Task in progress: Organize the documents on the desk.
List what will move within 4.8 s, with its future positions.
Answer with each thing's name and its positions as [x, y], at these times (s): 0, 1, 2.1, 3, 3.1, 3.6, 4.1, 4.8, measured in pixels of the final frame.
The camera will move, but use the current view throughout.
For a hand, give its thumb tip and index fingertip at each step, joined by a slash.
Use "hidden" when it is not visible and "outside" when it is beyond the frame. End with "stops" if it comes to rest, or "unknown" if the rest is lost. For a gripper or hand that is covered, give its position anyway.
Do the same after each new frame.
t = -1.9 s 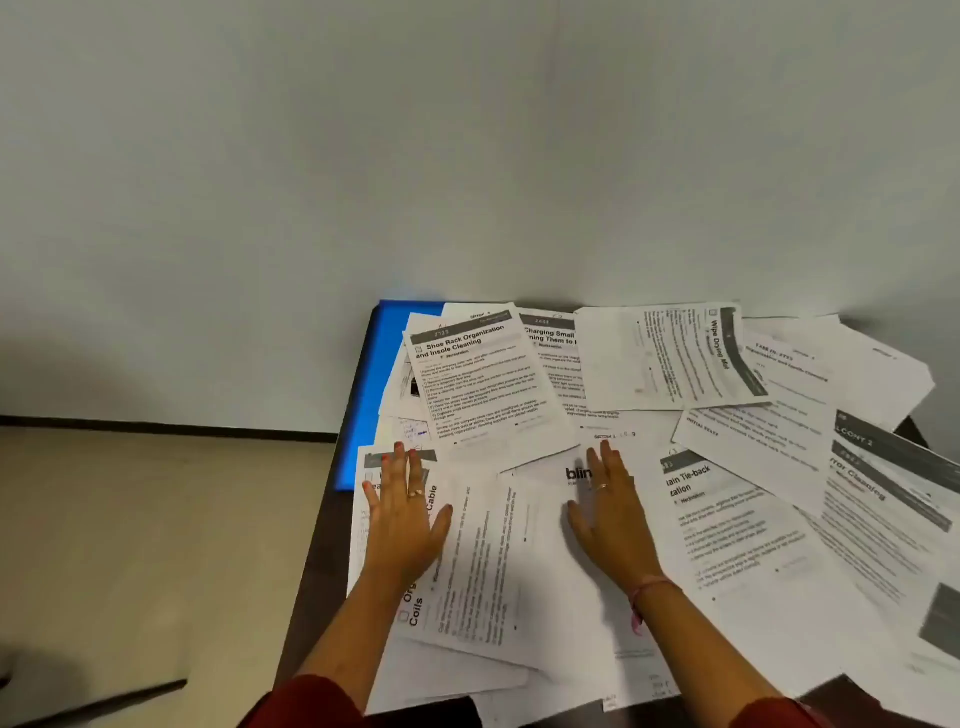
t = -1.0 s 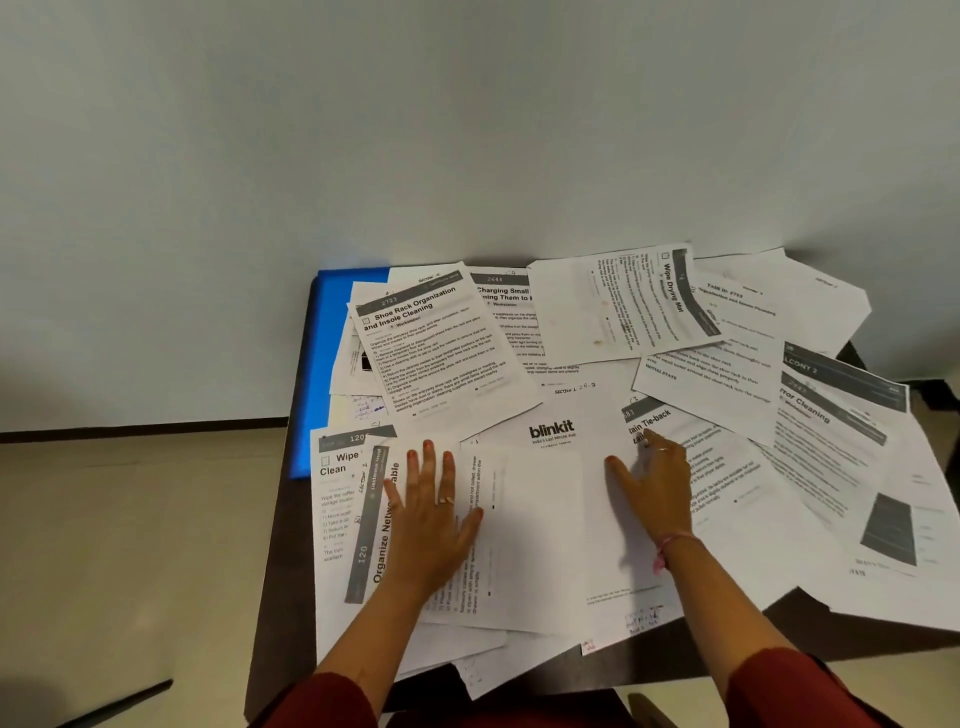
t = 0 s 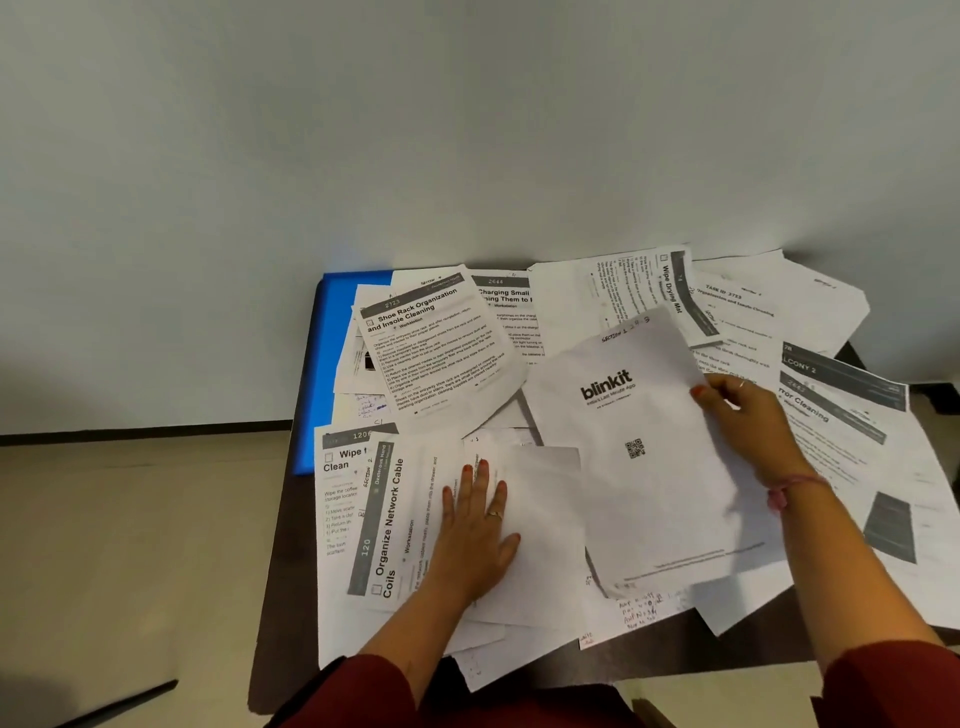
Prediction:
white blinkit sheet with QR code: [648, 455] [562, 514] [526, 511] [547, 520] [544, 523] [545, 528] [523, 532] [494, 513]
Organize Network Cable Coils sheet: [470, 531] [470, 531] [470, 531] [401, 549] [401, 552] [399, 568] [381, 545] hidden
left hand: [516, 530]/[495, 481] [495, 460]/[498, 462] [461, 499]/[463, 480] [404, 562]/[340, 539] [398, 575]/[335, 545] [351, 552]/[351, 551] [360, 469]/[363, 463] [399, 460]/[392, 457]
right hand: [696, 388]/[687, 383] [622, 457]/[619, 463] [569, 449]/[565, 445] [594, 468]/[586, 458] [590, 470]/[582, 463] [590, 474]/[582, 466] [560, 465]/[550, 456] [522, 448]/[531, 432]

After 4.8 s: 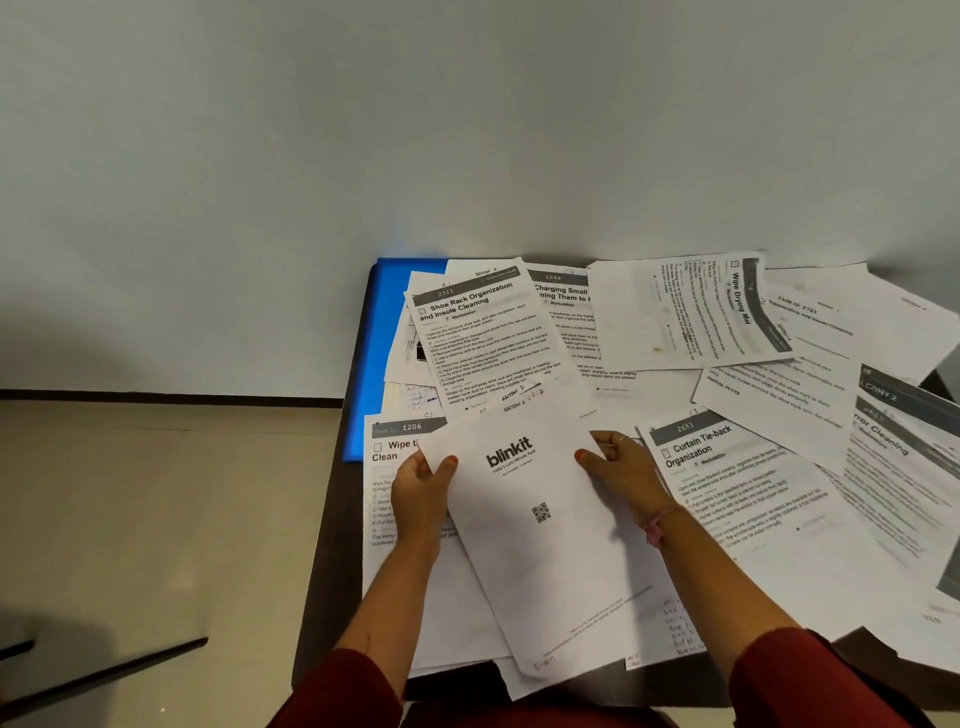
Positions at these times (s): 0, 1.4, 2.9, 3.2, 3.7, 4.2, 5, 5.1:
white blinkit sheet with QR code: [546, 522] [592, 487] [613, 497] [610, 500] [618, 483] [618, 468] [622, 457] [619, 458]
Wipe the Coffee Table Clean sheet: [435, 543] [435, 543] [426, 586] [423, 581] [426, 532] stops
Shoe Rack Organization sheet with gray header: [494, 344] [494, 344] [494, 344] [494, 344] [494, 344] [488, 347] [520, 386] [516, 400]
left hand: [451, 458]/[442, 454] [454, 447]/[444, 436] [495, 554]/[420, 512] [484, 536]/[411, 509] [480, 490]/[418, 468] [472, 400]/[474, 427] [476, 454]/[474, 440] [473, 470]/[471, 453]
right hand: [575, 456]/[584, 440] [641, 459]/[637, 455] [666, 488]/[662, 473] [664, 488]/[661, 475] [673, 473]/[668, 461] [672, 454]/[667, 447] [674, 446]/[666, 440] [670, 446]/[663, 440]

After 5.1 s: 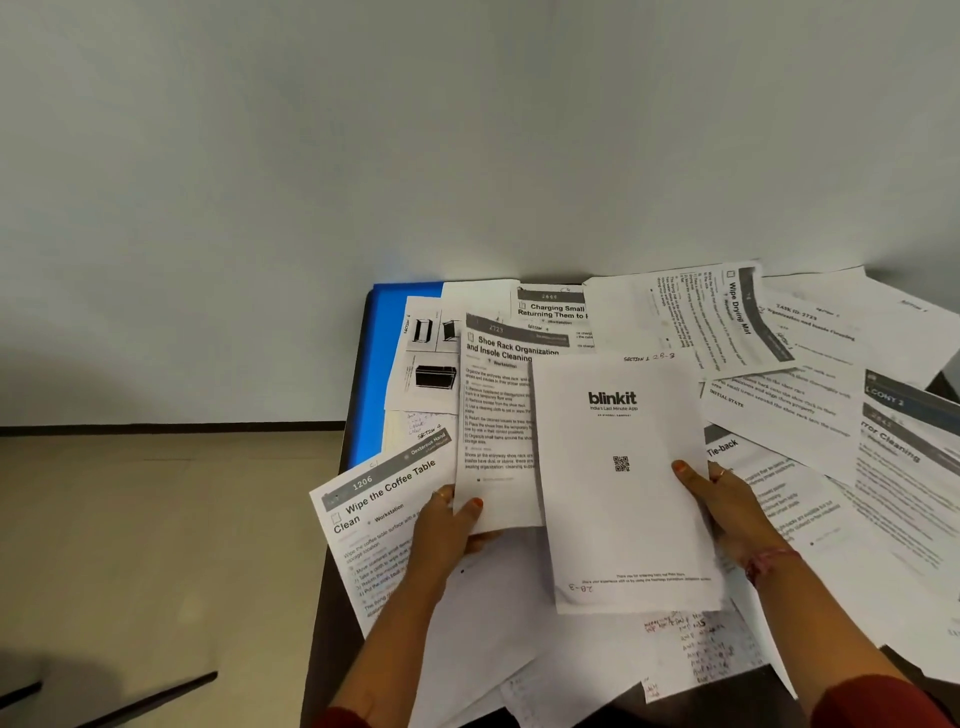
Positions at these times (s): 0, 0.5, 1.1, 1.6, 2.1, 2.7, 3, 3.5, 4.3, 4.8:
white blinkit sheet with QR code: [626, 477] [624, 479] [650, 504] [641, 535] [648, 559] [648, 545] [624, 525] [591, 520] [623, 521] [687, 513]
Shoe Rack Organization sheet with gray header: [518, 422] [509, 444] [503, 445] [495, 433] stops
Curtain Tie-back Organization sheet: [787, 527] [787, 527] [787, 527] [787, 527] [787, 527] [758, 537] [748, 536] [716, 577] [706, 529] [655, 498]
left hand: [477, 498]/[474, 480] [469, 508]/[459, 501] [476, 494]/[453, 528] [581, 469]/[549, 484] [599, 513]/[590, 500] [604, 509]/[587, 497] [581, 494]/[566, 477] [547, 491]/[536, 469] [578, 486]/[569, 466] [643, 477]/[630, 456]
right hand: [676, 463]/[669, 457] [675, 467]/[667, 459] [711, 495]/[703, 481] [699, 522]/[694, 509] [741, 548]/[734, 535] [792, 519]/[832, 496] [815, 518]/[812, 528] [784, 567]/[774, 565] [743, 528]/[736, 519] [839, 525]/[833, 510]

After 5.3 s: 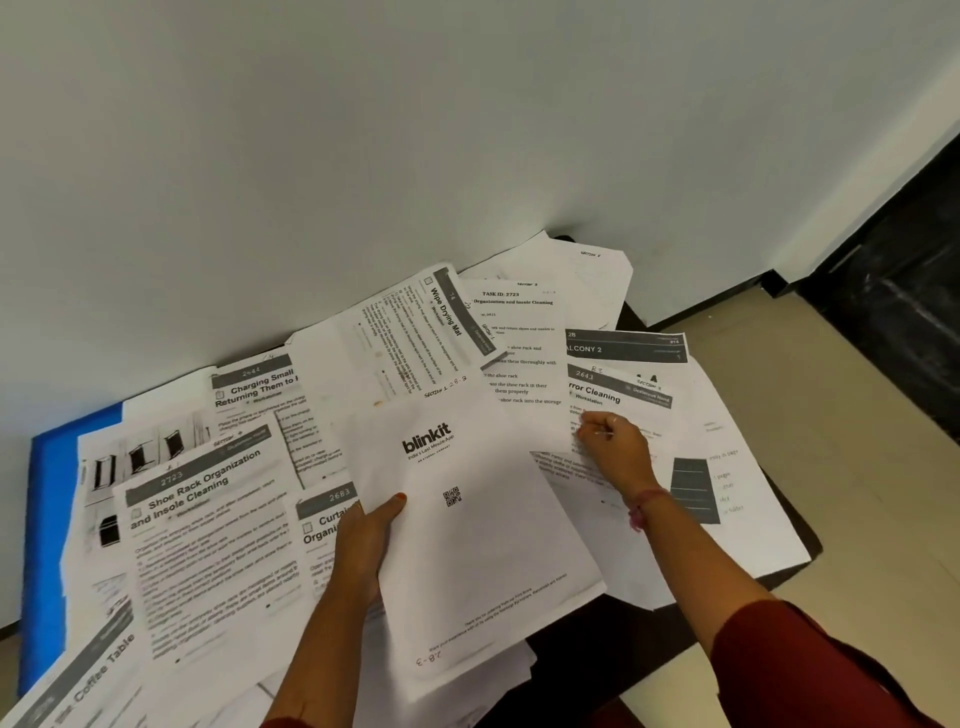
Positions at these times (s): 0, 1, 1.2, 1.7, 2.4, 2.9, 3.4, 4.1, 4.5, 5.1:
white blinkit sheet with QR code: [459, 512] [475, 492] [475, 491] [473, 489] [499, 552] [460, 603] [445, 603] [434, 597] [404, 588] [290, 598]
plain Task ID 2723 text sheet: [510, 360] [510, 360] [518, 354] [517, 349] [589, 452] [546, 531] hidden hidden hidden hidden
left hand: [405, 497]/[397, 484] [425, 471]/[415, 464] [426, 472]/[416, 463] [425, 469]/[414, 464] [440, 518]/[436, 501] [393, 560]/[382, 530] [362, 552]/[359, 529] [351, 555]/[351, 534] [324, 572]/[332, 557] [210, 611]/[212, 579]
right hand: [584, 433]/[581, 420] [540, 367]/[571, 348] [545, 351]/[569, 348] [565, 349]/[561, 349] [651, 441]/[645, 433] [582, 532]/[573, 518] [538, 552]/[524, 538] [518, 522]/[499, 526] [463, 531]/[462, 506] [343, 533]/[332, 524]

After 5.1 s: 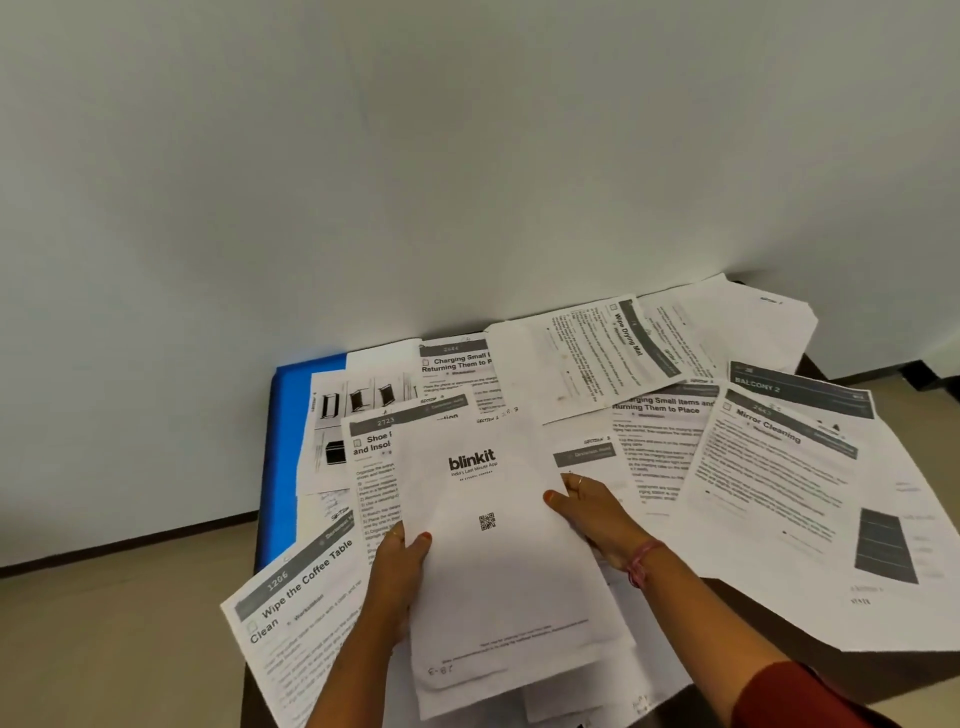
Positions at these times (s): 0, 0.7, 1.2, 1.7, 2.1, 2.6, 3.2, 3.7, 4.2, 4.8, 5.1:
white blinkit sheet with QR code: [494, 540] [405, 567] [403, 569] [426, 560] [453, 562] [529, 586] [581, 597] [563, 600] [531, 586] [503, 585] [466, 571]
Shoe Rack Organization sheet with gray header: [387, 480] [433, 438] [426, 434] [495, 316] [569, 357] [584, 495] hidden hidden hidden hidden hidden
left hand: [427, 534]/[424, 509] [336, 580]/[339, 566] [334, 580]/[337, 563] [356, 558]/[351, 543] [383, 567]/[380, 536] [452, 577]/[447, 548] [507, 585]/[494, 560] [485, 585]/[491, 589] [456, 575]/[441, 560] [439, 586]/[430, 563] [402, 583]/[386, 553]
right hand: [546, 495]/[537, 485] [461, 445]/[485, 433] [476, 400]/[476, 398] [559, 307]/[558, 303] [638, 355]/[640, 351] [632, 475]/[625, 474] [637, 524]/[624, 520] [625, 541]/[602, 527] [577, 517]/[566, 513] [549, 522]/[539, 516] [529, 472]/[524, 473]

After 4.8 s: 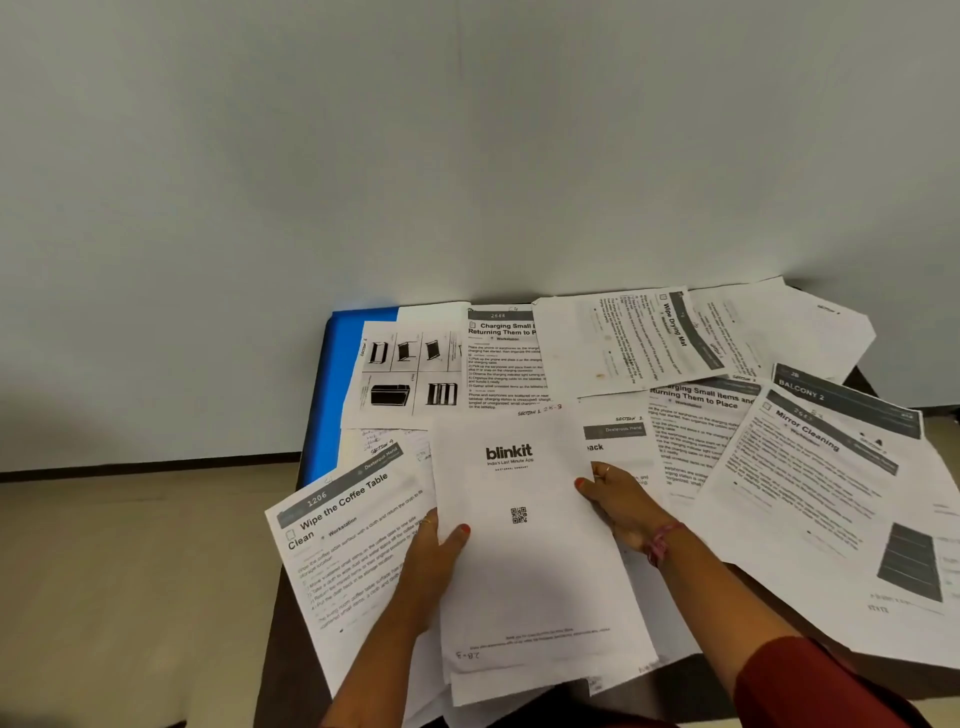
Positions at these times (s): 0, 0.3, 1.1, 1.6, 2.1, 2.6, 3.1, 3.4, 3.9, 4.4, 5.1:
white blinkit sheet with QR code: [525, 534] [492, 515] [499, 476] [525, 472] [546, 477] [539, 468] [535, 456] [534, 458] [534, 475] [542, 488] [512, 510]
Wipe Drying Mat sheet: [624, 342] [624, 342] [621, 334] [713, 416] [717, 428] [723, 437] stops
Organize Napkins sheet: hidden hidden hidden [611, 356] [611, 356] [611, 356] [609, 361] [610, 359] [623, 341] [637, 296] [598, 338]
left hand: [467, 523]/[460, 502] [433, 515]/[419, 489] [445, 476]/[434, 455] [474, 469]/[461, 454] [494, 475]/[478, 459] [490, 467]/[477, 456] [487, 452]/[467, 445] [484, 458]/[468, 448] [484, 476]/[467, 461] [486, 491]/[464, 467] [446, 514]/[431, 482]
right hand: [576, 485]/[566, 479] [563, 435]/[558, 437] [635, 366]/[642, 364] [772, 449]/[781, 426] [727, 437]/[748, 427] [639, 375]/[643, 369] [639, 363]/[650, 356] [652, 366]/[653, 367] [678, 335]/[664, 331] [730, 285]/[723, 275] [681, 321]/[685, 309]

